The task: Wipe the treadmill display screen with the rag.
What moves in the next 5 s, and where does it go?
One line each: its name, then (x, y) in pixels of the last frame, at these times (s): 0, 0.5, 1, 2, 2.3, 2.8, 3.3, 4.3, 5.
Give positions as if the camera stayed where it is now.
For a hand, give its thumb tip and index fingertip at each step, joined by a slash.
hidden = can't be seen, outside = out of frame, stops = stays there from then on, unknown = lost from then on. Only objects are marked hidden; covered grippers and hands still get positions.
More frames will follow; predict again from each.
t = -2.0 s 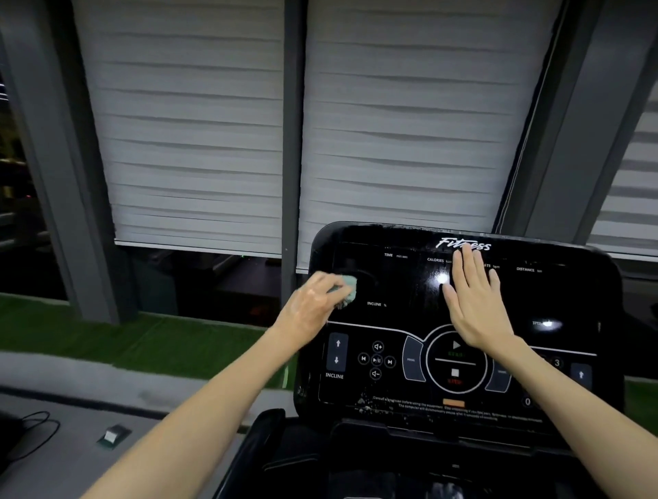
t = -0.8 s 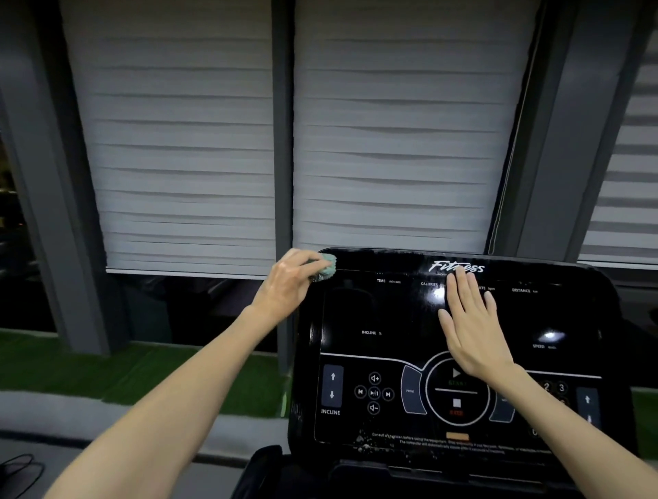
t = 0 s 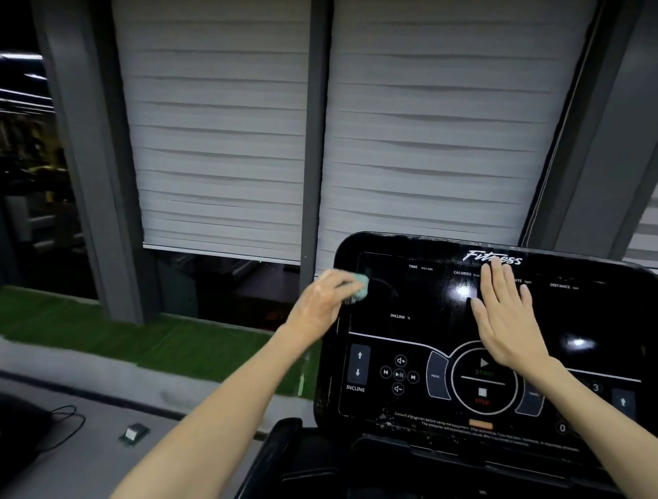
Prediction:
green cleaning rag: (357, 288) (352, 332) (350, 355) (348, 330) (359, 321) (374, 280) (461, 234) (494, 257) (551, 261)
left hand: (336, 291)/(355, 286) (332, 336)/(352, 330) (332, 363)/(351, 351) (331, 335)/(347, 328) (337, 339)/(359, 318) (350, 300)/(373, 276) (462, 231)/(454, 225) (431, 255)/(410, 236) (425, 266)/(409, 237)
right hand: (476, 299)/(487, 267) (476, 298)/(488, 267) (475, 299)/(488, 268) (475, 297)/(488, 268) (477, 298)/(490, 268) (478, 298)/(489, 266) (478, 297)/(489, 267) (508, 265)/(506, 247) (581, 279)/(566, 250)

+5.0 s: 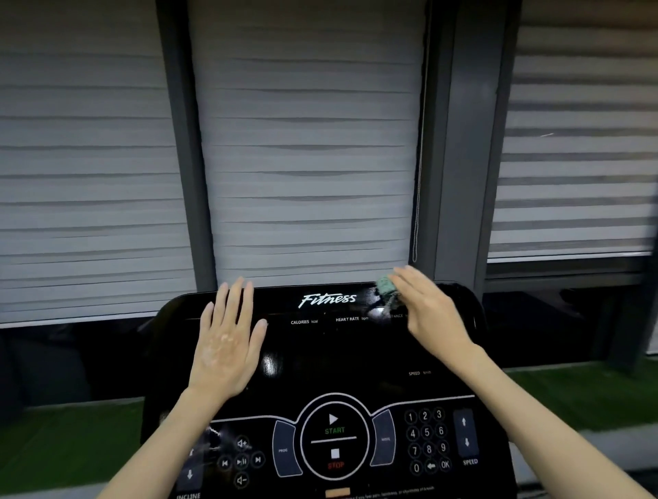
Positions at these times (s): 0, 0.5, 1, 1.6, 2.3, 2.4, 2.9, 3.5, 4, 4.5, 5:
green cleaning rag: (387, 290) (308, 289) (450, 282) (346, 287) (340, 289) (297, 296) (381, 303) (262, 333) (332, 344) (300, 352) (281, 376)
left hand: (259, 321)/(244, 289) (260, 320)/(245, 288) (260, 321)/(244, 290) (261, 322)/(245, 289) (259, 319)/(246, 287) (256, 319)/(246, 288) (253, 323)/(245, 288) (246, 316)/(245, 290) (250, 316)/(246, 288) (245, 313)/(245, 284) (188, 387)/(179, 347)
right hand: (414, 304)/(396, 278) (317, 293)/(315, 281) (465, 293)/(460, 277) (358, 291)/(351, 277) (351, 297)/(348, 278) (311, 308)/(304, 282) (403, 325)/(390, 292) (280, 349)/(268, 325) (352, 365)/(340, 332) (324, 367)/(306, 341) (308, 387)/(283, 363)

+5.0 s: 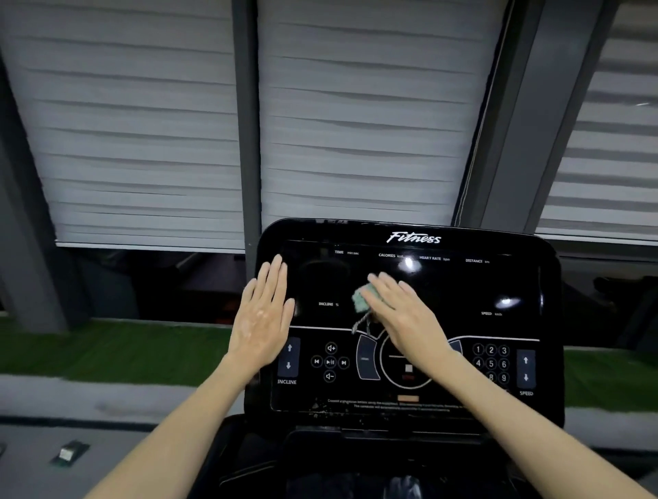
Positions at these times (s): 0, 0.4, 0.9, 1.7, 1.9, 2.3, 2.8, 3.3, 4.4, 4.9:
green cleaning rag: (364, 300) (326, 405) (291, 414) (362, 372) (386, 321) (397, 318) (424, 363) (444, 389) (392, 422) (406, 382)
left hand: (288, 297)/(280, 264) (286, 299)/(279, 267) (286, 300)/(278, 267) (289, 298)/(280, 265) (336, 295)/(341, 278) (404, 340)/(397, 301) (409, 343)/(405, 334) (421, 375)/(414, 357) (342, 408)/(368, 421) (352, 309)/(352, 271)
right hand: (387, 312)/(367, 290) (346, 399)/(320, 389) (308, 412)/(292, 400) (378, 376)/(360, 355) (390, 319)/(382, 306) (410, 319)/(389, 318) (454, 357)/(433, 348) (448, 413)/(438, 386) (433, 412)/(418, 426) (420, 408)/(420, 382)

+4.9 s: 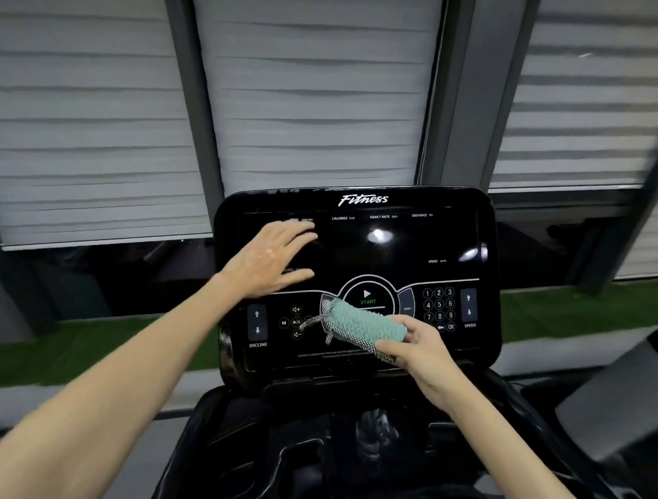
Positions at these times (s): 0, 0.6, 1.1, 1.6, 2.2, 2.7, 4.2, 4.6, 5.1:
green cleaning rag: (363, 327) (332, 375) (293, 367) (274, 381) (386, 367) (281, 375) (437, 318) (370, 303) (359, 294)
left hand: (311, 271)/(309, 237) (287, 245)/(293, 214) stops
right hand: (375, 347)/(375, 326) (329, 401)/(319, 382) (274, 384)/(280, 373) (261, 397)/(262, 378) (406, 379)/(398, 373) (303, 373)/(290, 369) (461, 317)/(449, 309) (380, 314)/(371, 299) (373, 311)/(361, 295)

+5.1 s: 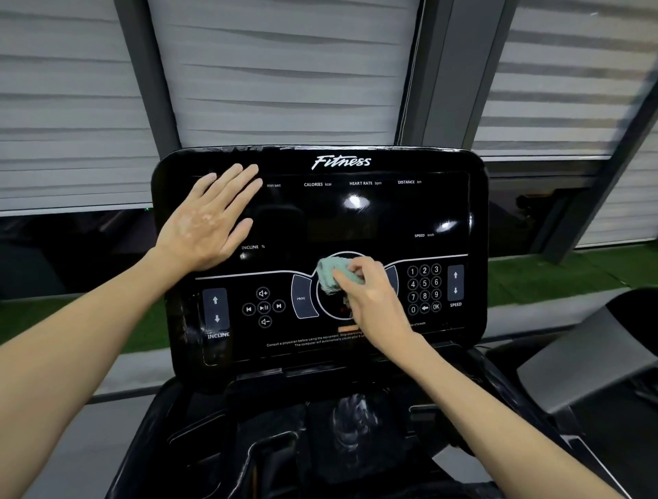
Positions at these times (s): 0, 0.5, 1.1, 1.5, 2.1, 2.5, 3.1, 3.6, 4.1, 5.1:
green cleaning rag: (335, 274) (388, 289) (432, 334) (353, 355) (389, 350) (272, 349) (234, 379) (318, 368) (270, 367) (376, 356)
left hand: (248, 216)/(254, 176) (248, 217)/(253, 177) (249, 217)/(253, 177) (250, 217)/(254, 177) (248, 217)/(252, 177) (247, 217)/(253, 177) (248, 218)/(254, 176) (247, 216)/(253, 176) (248, 217)/(254, 178) (307, 282)/(321, 247)
right hand: (351, 293)/(338, 275) (392, 301)/(391, 292) (464, 335)/(432, 331) (370, 353)/(358, 355) (425, 366)/(392, 349) (297, 358)/(280, 348) (220, 407)/(227, 381) (317, 385)/(311, 367) (265, 394)/(253, 371) (375, 373)/(361, 355)

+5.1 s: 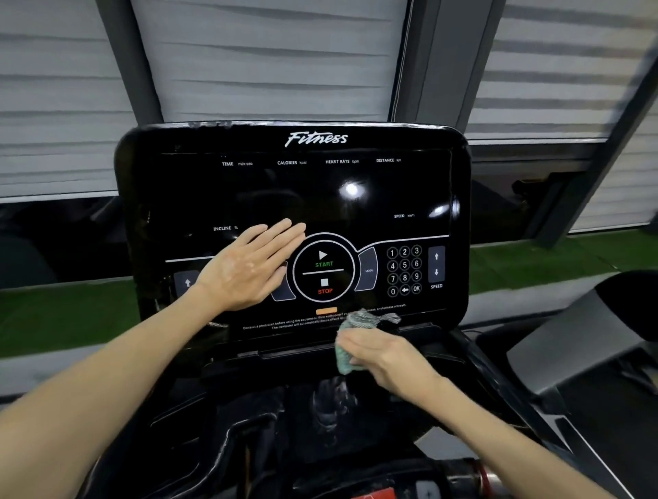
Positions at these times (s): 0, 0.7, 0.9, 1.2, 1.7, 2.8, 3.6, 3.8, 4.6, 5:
green cleaning rag: (355, 337) (376, 334) (419, 326) (428, 325) (409, 327) (436, 314) (342, 293) (323, 306) (310, 326) (305, 334)
left hand: (283, 264)/(297, 228) (285, 264)/(297, 227) (285, 263)/(297, 227) (284, 264)/(297, 227) (284, 263)/(297, 227) (284, 264)/(297, 228) (350, 309)/(341, 287) (331, 294)/(324, 295) (279, 305)/(284, 298) (255, 313)/(264, 318)
right hand: (353, 355)/(340, 337) (380, 348)/(363, 336) (426, 341)/(412, 320) (435, 342)/(422, 320) (413, 344)/(404, 324) (442, 322)/(431, 303) (364, 274)/(335, 280) (338, 304)/(329, 286) (344, 304)/(326, 310) (334, 278)/(321, 289)

